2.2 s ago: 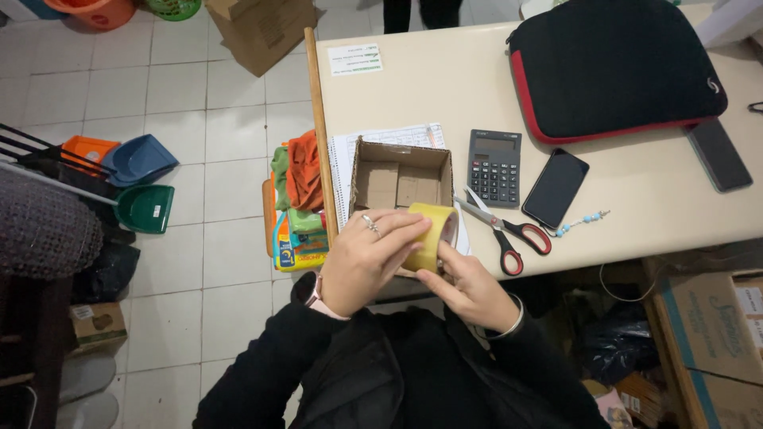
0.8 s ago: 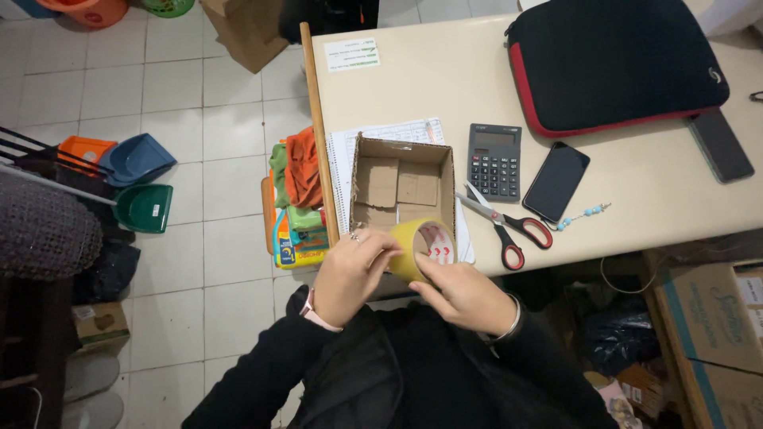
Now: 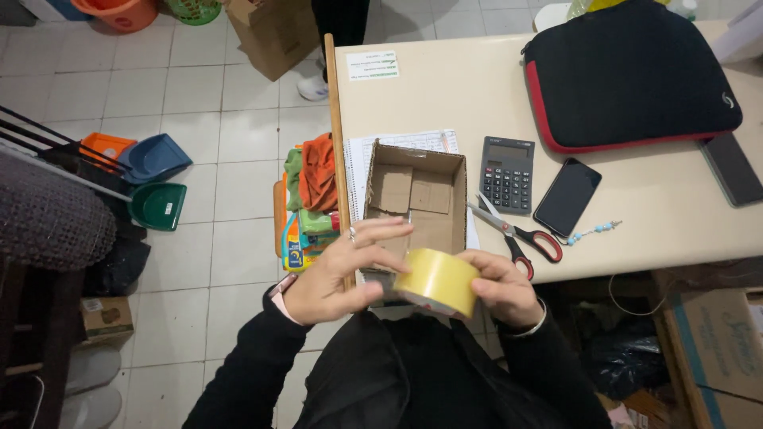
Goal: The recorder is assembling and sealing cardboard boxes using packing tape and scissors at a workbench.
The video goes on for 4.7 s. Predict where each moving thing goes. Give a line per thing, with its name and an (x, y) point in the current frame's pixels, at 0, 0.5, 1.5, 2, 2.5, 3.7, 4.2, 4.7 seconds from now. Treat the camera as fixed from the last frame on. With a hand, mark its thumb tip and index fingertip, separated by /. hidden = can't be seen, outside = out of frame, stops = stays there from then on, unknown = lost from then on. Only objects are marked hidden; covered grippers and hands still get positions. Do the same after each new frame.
yellow packing tape roll: (438, 282) (444, 297) (527, 272) (540, 206) (559, 115) (547, 86) (560, 98) (560, 98)
red and black scissors: (516, 235) (516, 235) (516, 235) (522, 226) (548, 227) (567, 108) (568, 145) (594, 161)
left hand: (385, 292)/(402, 271) (433, 291)/(428, 278) (226, 151)/(217, 163) unknown
right hand: (477, 282)/(447, 268) (478, 262)/(445, 248) (507, 272)/(538, 256) (517, 232)/(530, 218) (555, 258)/(562, 228) (588, 138)/(589, 111) (564, 163)/(577, 152) (496, 198)/(539, 107)

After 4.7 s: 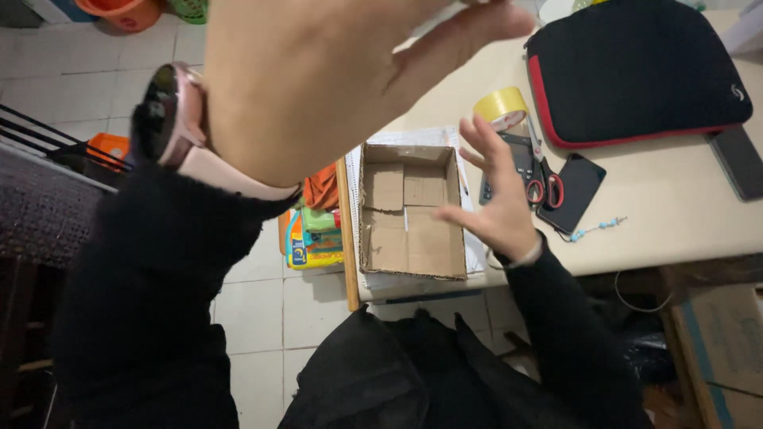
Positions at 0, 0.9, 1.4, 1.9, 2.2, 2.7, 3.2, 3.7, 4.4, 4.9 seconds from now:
strip of clear tape: hidden (430, 147) (413, 132) (458, 137) (433, 198) (411, 209) (410, 225) (414, 228) stops
right hand: (434, 212)/(476, 119) (459, 247)/(467, 201) (455, 234)/(472, 211) (442, 228)/(457, 198) (448, 286)/(469, 241) (434, 289)/(427, 272) (432, 293)/(422, 280) (436, 289)/(420, 282) (438, 291)/(421, 284) (439, 310)/(424, 306)

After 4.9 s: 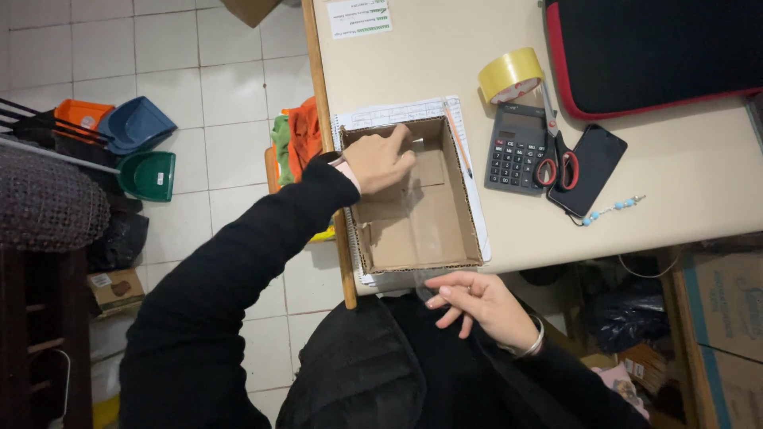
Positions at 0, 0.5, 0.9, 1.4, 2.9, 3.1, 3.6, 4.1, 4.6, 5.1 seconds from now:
strip of clear tape: (416, 207) (412, 207) (411, 205) (410, 199) (408, 201) (408, 202) (407, 194) (408, 196) (401, 198) (410, 209)
left hand: (411, 157)/(404, 136) (403, 168)/(404, 135) (404, 165)/(410, 127) (404, 167)/(403, 134) (389, 149)/(388, 131) (399, 163)/(383, 126) (385, 147)/(383, 152) (399, 188)/(398, 147) (405, 192)/(396, 143) (399, 191)/(396, 152)
right hand: (446, 291)/(430, 285) (445, 274)/(428, 269) (443, 259)/(425, 254) (441, 261)/(424, 251) (439, 265)/(423, 253) (439, 265)/(423, 253) (438, 264)/(422, 250) (438, 262)/(421, 249) (450, 270)/(432, 265) (466, 298)/(451, 303)

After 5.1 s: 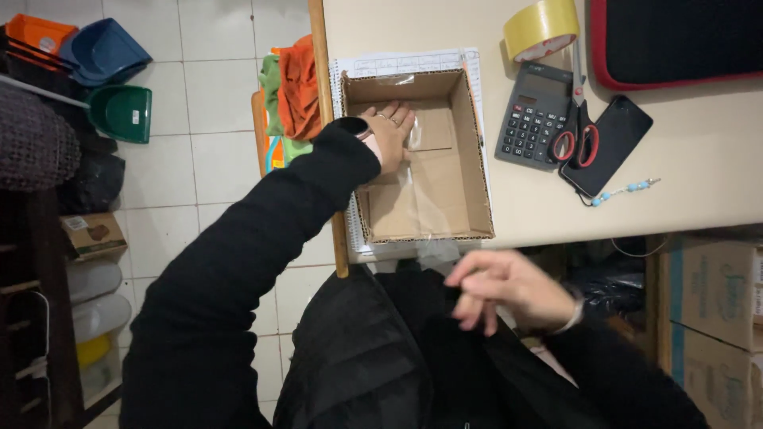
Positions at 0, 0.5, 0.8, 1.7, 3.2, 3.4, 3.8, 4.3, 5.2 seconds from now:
strip of clear tape: (418, 178) (409, 168) (409, 171) (403, 163) (411, 160) (409, 163) (410, 156) (413, 150) (421, 170)
left hand: (410, 157)/(410, 114) (402, 142)/(410, 109) (401, 157)/(409, 123) (398, 178)/(403, 143) (404, 181)/(409, 141) (401, 178)/(408, 141) (398, 171)/(409, 139) (413, 190)/(409, 189) (398, 54)/(399, 47)
right hand: (476, 277)/(458, 279) (425, 182)/(409, 158) (426, 183)/(407, 157) (394, 208)/(395, 205) (415, 238)/(410, 224) (395, 271)/(394, 207) (388, 230)/(411, 196) (402, 146)/(393, 95) (395, 140)/(406, 127)

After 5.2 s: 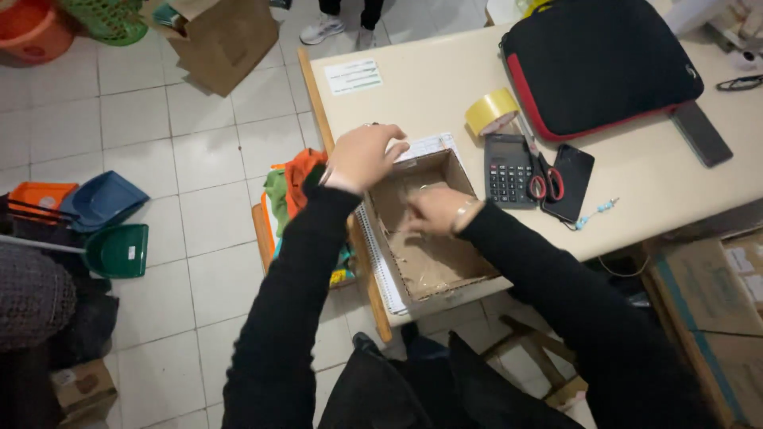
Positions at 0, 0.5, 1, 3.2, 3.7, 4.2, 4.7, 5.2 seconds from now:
small open cardboard box: (430, 226) (432, 223) (424, 225) (424, 90) (424, 90) (424, 90) (424, 90) hidden
left hand: (411, 156)/(407, 152) (411, 170)/(406, 170) (414, 165)/(403, 169) unknown
right hand: (408, 221)/(414, 210) (427, 250)/(422, 229) (430, 257)/(416, 230) outside outside outside outside outside

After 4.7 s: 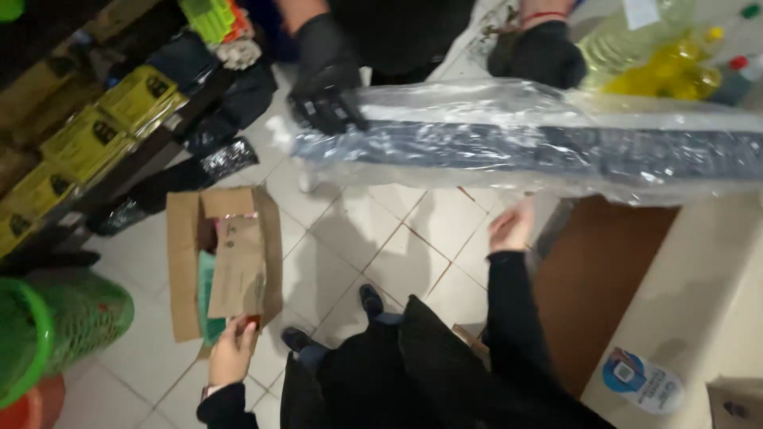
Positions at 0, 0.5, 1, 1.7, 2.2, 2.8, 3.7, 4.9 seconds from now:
folded cardboard box with barcode: (236, 268) (236, 268) (236, 268) (235, 246) (230, 252) (220, 254) (225, 259) (368, 314)
orange plastic multipack: (248, 322) (248, 322) (248, 322) (248, 322) (228, 262) (166, 307) (183, 333) hidden
green broom head: (209, 298) (209, 298) (209, 298) (118, 299) (23, 329) stops
left hand: (251, 323)/(243, 315) (205, 356)/(202, 343) (223, 331)/(212, 315) (212, 328)/(213, 322) (225, 300)/(230, 297) (163, 354)/(172, 344) (176, 374)/(186, 364) (310, 329)/(321, 323)
right hand: (526, 204)/(512, 213) (352, 264)/(359, 272) (216, 332)/(224, 319) (239, 279)/(247, 257) (230, 286)/(238, 263) (233, 270)/(241, 253) (260, 286)/(275, 268) (398, 381)/(391, 363)

